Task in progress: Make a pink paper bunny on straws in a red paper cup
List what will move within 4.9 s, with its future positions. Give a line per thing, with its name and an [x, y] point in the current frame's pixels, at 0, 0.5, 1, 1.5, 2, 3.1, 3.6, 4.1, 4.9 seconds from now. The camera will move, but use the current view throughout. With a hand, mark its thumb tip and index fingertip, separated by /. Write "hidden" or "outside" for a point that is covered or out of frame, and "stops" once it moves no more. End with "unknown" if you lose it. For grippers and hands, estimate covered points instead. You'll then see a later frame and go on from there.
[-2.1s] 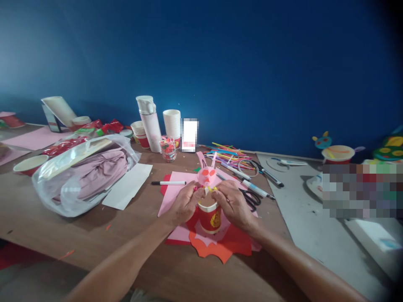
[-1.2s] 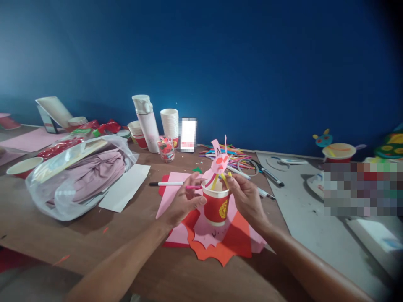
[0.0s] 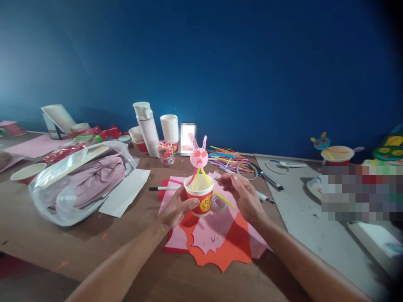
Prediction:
red paper cup with pink bunny on straws: [200, 196] [200, 195] [200, 196] [197, 191] [201, 192] [192, 207] [199, 211] [207, 216] [212, 214]
left hand: [199, 201]/[202, 181] [199, 201]/[202, 179] [199, 202]/[202, 181] [197, 197]/[199, 180] [201, 201]/[203, 182] [186, 182]/[184, 182] unknown
right hand: [232, 176]/[223, 179] [214, 197]/[211, 180] [217, 197]/[215, 181] [214, 198]/[211, 180] [206, 208]/[205, 189] [201, 221]/[202, 210] [218, 220]/[208, 190] [213, 194]/[210, 187] [209, 191]/[205, 192]

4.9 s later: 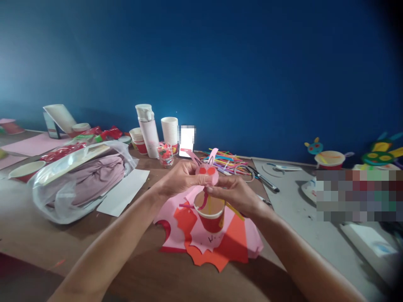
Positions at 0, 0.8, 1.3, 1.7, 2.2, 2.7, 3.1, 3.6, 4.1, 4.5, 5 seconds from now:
red paper cup with pink bunny on straws: [211, 211] [209, 209] [209, 209] [210, 205] [209, 203] [210, 205] [209, 204] [209, 205] [204, 221] stops
left hand: [215, 180]/[211, 184] [210, 171]/[209, 181] [209, 181]/[205, 185] [194, 168]/[198, 171] [191, 181]/[199, 181] [207, 203]/[208, 188] [207, 201]/[207, 186] [203, 201]/[204, 181] [190, 179]/[198, 182] [198, 186]/[204, 185] [196, 179]/[201, 187]
right hand: [208, 189]/[204, 191] [207, 186]/[202, 187] [207, 187]/[205, 189] [209, 181]/[206, 180] [210, 180]/[207, 176] [210, 178]/[207, 177] [212, 175]/[207, 172] [212, 176]/[211, 180] [200, 188]/[200, 194] [200, 187]/[197, 189] [198, 188]/[196, 190]

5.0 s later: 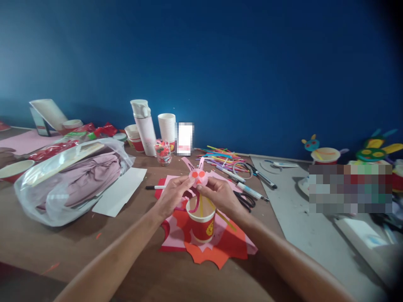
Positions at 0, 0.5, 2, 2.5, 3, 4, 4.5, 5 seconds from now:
red paper cup with pink bunny on straws: [201, 220] [197, 216] [193, 246] [184, 217] [192, 199] [194, 193] stops
white marker pen: [160, 187] [160, 187] [160, 187] [199, 165] [232, 162] [210, 199] [221, 193] [272, 177]
black marker cap: [150, 188] [150, 188] [150, 188] [175, 177] [209, 163] [180, 212] hidden hidden
left hand: [196, 178]/[200, 186] [185, 173]/[189, 177] [192, 194]/[193, 206] [177, 179]/[182, 188] [185, 174]/[189, 180] [201, 212]/[205, 205] [213, 209]/[209, 223] [244, 198]/[232, 220]
right hand: [198, 187]/[196, 189] [224, 164]/[215, 169] unknown

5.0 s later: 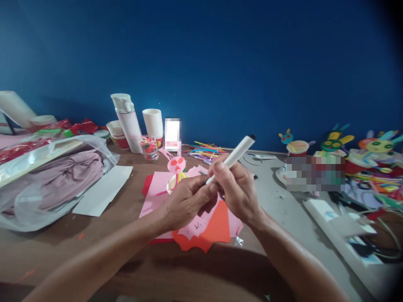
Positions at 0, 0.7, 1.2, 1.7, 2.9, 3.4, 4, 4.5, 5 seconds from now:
white marker pen: [232, 159] [258, 154] [238, 151] hidden [298, 146] [269, 138] [230, 135] [225, 134] [216, 147]
black marker cap: hidden hidden hidden hidden [258, 217] [136, 196] [155, 190] hidden hidden
left hand: [220, 184]/[211, 205] [239, 184]/[243, 203] [225, 171]/[226, 196] [234, 172]/[237, 194] [271, 210]/[267, 226] [150, 190]/[156, 191] [154, 174]/[159, 174] [179, 169]/[180, 169] [183, 163]/[185, 164]
right hand: [215, 167]/[210, 180] [245, 152]/[232, 177] [217, 154]/[215, 173] [233, 145]/[226, 168] [304, 112]/[291, 136] [257, 118]/[252, 134] [236, 128]/[233, 143] [229, 131]/[226, 146] [202, 152]/[204, 152]

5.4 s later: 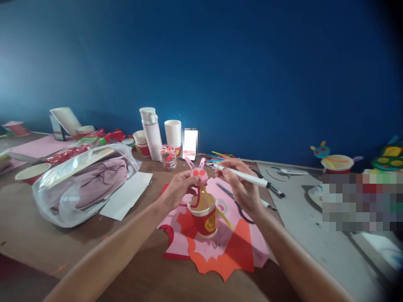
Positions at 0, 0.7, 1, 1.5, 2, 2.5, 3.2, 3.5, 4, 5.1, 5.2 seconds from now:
red paper cup with pink bunny on straws: [204, 215] [198, 241] stops
white marker pen: [242, 175] [238, 199] [236, 205] [237, 205] [236, 205] [235, 205] [237, 203] stops
left hand: [202, 178]/[205, 179] [200, 194]/[202, 197] [201, 195]/[202, 198] [201, 196]/[200, 203] [201, 196]/[201, 203] [201, 196]/[202, 202] [199, 197]/[201, 203] [199, 197]/[201, 203] [198, 196]/[200, 203] [201, 196]/[203, 201] [201, 196]/[203, 201]
right hand: [225, 170]/[222, 167] [211, 191]/[216, 191] [209, 194]/[215, 197] stops

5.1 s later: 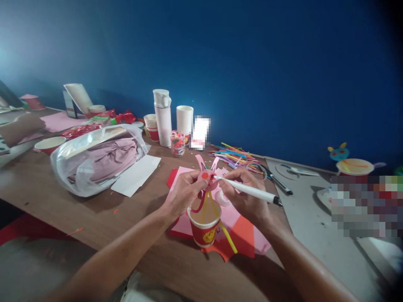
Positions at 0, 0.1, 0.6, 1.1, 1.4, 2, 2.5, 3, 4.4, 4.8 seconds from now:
white marker pen: [249, 190] [248, 189] [249, 189] [249, 189] [249, 189] [248, 190] [257, 187] [243, 191] stops
left hand: [212, 181]/[213, 186] [212, 181]/[214, 186] [211, 181]/[209, 187] [210, 180]/[213, 185] [209, 181]/[214, 184] [210, 181]/[212, 186] [210, 179]/[213, 181] [214, 178]/[215, 182] [214, 178]/[219, 177] [214, 178]/[218, 178]
right hand: [222, 181]/[226, 183] [222, 181]/[226, 184] [223, 181]/[226, 184] [223, 180]/[227, 183] [223, 181]/[227, 182] [222, 182]/[226, 184] [230, 176]/[235, 174] [219, 181]/[223, 181] stops

